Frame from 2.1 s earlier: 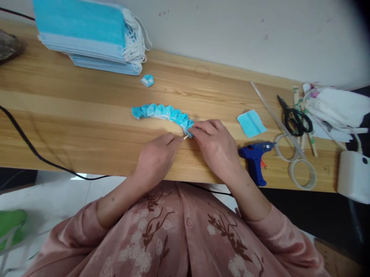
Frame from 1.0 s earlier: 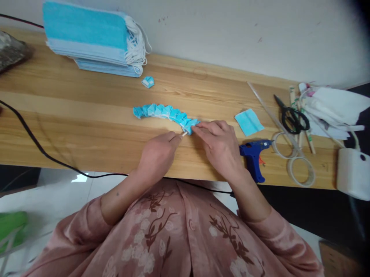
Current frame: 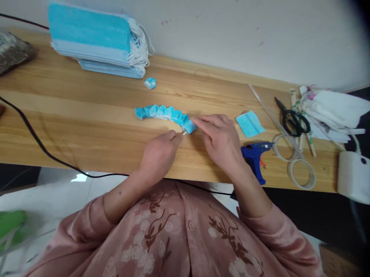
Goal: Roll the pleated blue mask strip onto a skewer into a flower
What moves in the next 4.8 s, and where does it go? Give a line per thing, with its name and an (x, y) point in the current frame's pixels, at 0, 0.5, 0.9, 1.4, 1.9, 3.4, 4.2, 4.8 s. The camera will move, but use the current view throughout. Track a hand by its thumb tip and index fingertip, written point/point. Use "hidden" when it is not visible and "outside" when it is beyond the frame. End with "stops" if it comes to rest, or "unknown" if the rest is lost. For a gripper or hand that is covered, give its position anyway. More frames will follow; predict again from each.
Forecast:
pleated blue mask strip: (167, 113) (167, 113) (165, 113) (165, 113) (165, 112) (162, 112) (172, 120) (176, 123)
wooden skewer: (184, 133) (183, 132) (182, 131) (182, 130) (181, 130) (177, 128) (179, 137) (181, 143)
blue hot glue gun: (254, 155) (254, 155) (254, 155) (254, 155) (254, 155) (254, 155) (254, 153) (306, 164)
left hand: (177, 141)/(179, 141) (175, 140)/(179, 139) (176, 141)/(177, 139) (173, 137)/(177, 140) (173, 137)/(176, 137) (172, 135)/(173, 136) (174, 144)/(177, 141) (175, 151)/(181, 147)
right hand: (206, 129)/(189, 122) (201, 132)/(188, 127) (196, 126)/(187, 128) (204, 124)/(189, 120) (196, 127)/(184, 124) (187, 116)/(180, 120) (246, 168)/(263, 154) (299, 172)/(290, 147)

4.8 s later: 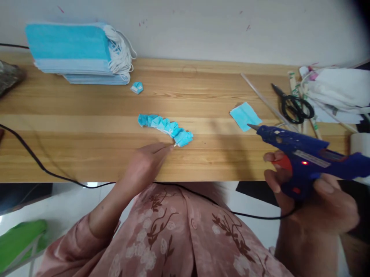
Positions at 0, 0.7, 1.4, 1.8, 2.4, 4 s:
blue hot glue gun: (304, 158) (235, 141) (208, 132) (203, 131) (203, 130) (190, 123)
right hand: (297, 166)/(287, 139) (221, 161)/(225, 119) (191, 135)/(192, 126) (187, 133)/(187, 127) (188, 134)/(187, 130) (175, 127)/(179, 131)

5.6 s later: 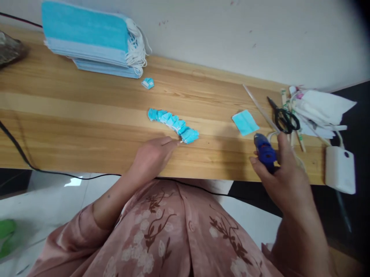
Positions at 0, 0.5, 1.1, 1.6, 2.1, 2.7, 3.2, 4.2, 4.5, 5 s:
pleated blue mask strip: (174, 123) (174, 123) (174, 123) (174, 123) (174, 123) (169, 121) (169, 120) (167, 119) (166, 119) (169, 120)
wooden skewer: (181, 142) (181, 140) (180, 141) (181, 140) (180, 140) (178, 138) (177, 138) (175, 136) stops
blue hot glue gun: (266, 152) (248, 153) stops
left hand: (173, 146)/(179, 145) (173, 147)/(178, 143) (174, 148)/(178, 144) (172, 147)/(178, 143) (173, 146)/(179, 143) (175, 146)/(177, 141) (172, 145)/(174, 145) (170, 142)/(171, 140) (169, 141)/(170, 141) (169, 141)/(169, 142)
right hand: (247, 155)/(273, 134) (244, 157)/(249, 141) (208, 129)/(206, 131) (255, 147)/(248, 140) (197, 148)/(187, 138) (189, 139)/(178, 132) (197, 139)/(180, 128) (188, 134)/(177, 129) (188, 133)/(174, 126) (194, 137)/(180, 129)

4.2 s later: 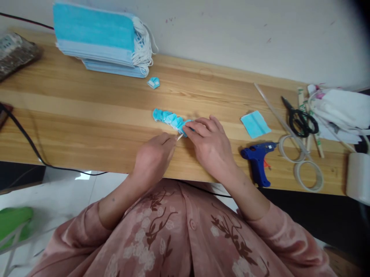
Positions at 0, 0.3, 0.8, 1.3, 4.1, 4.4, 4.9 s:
pleated blue mask strip: (172, 120) (171, 120) (174, 121) (172, 120) (181, 131) stops
wooden skewer: (179, 137) (178, 135) (179, 135) (177, 133) (184, 146) stops
blue hot glue gun: (257, 157) (257, 157) (257, 157) (257, 157) (226, 138) (217, 135) (212, 134)
left hand: (175, 144)/(176, 141) (173, 142)/(175, 141) (173, 142)/(174, 143) (170, 141)/(170, 141) (177, 152)/(179, 150) stops
right hand: (193, 135)/(182, 130) (193, 134)/(179, 127) (199, 139)/(185, 130) (193, 132)/(178, 128) (215, 141)/(209, 140) (206, 137)/(201, 133) (201, 135)/(201, 123)

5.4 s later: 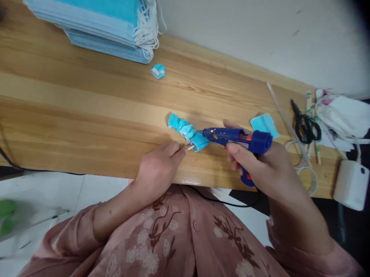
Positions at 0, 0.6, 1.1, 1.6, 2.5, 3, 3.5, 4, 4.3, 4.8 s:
blue hot glue gun: (240, 141) (238, 140) (240, 140) (239, 136) (250, 131) (228, 131) (227, 133) (261, 158) (283, 175) (259, 162)
right hand: (222, 144)/(218, 140) (220, 143)/(218, 147) (221, 143)/(216, 129) (222, 140)/(215, 130) (230, 137)/(237, 154) (213, 136)/(203, 131) (213, 140)/(204, 132) unknown

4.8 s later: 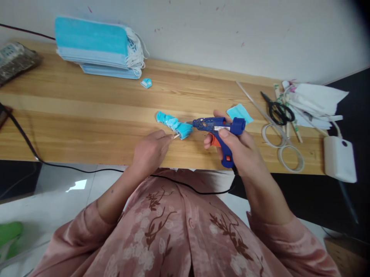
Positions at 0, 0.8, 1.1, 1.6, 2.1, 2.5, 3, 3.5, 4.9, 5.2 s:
blue hot glue gun: (222, 131) (210, 120) (201, 117) (269, 139) (293, 162) (245, 138) stops
right hand: (215, 127)/(207, 116) (200, 116)/(193, 111) (191, 117)/(187, 114) (251, 145)/(276, 111) (259, 164)/(303, 134) (240, 145)/(253, 127) (195, 130)/(192, 128) (255, 93)/(263, 96) (351, 201)/(332, 203) unknown

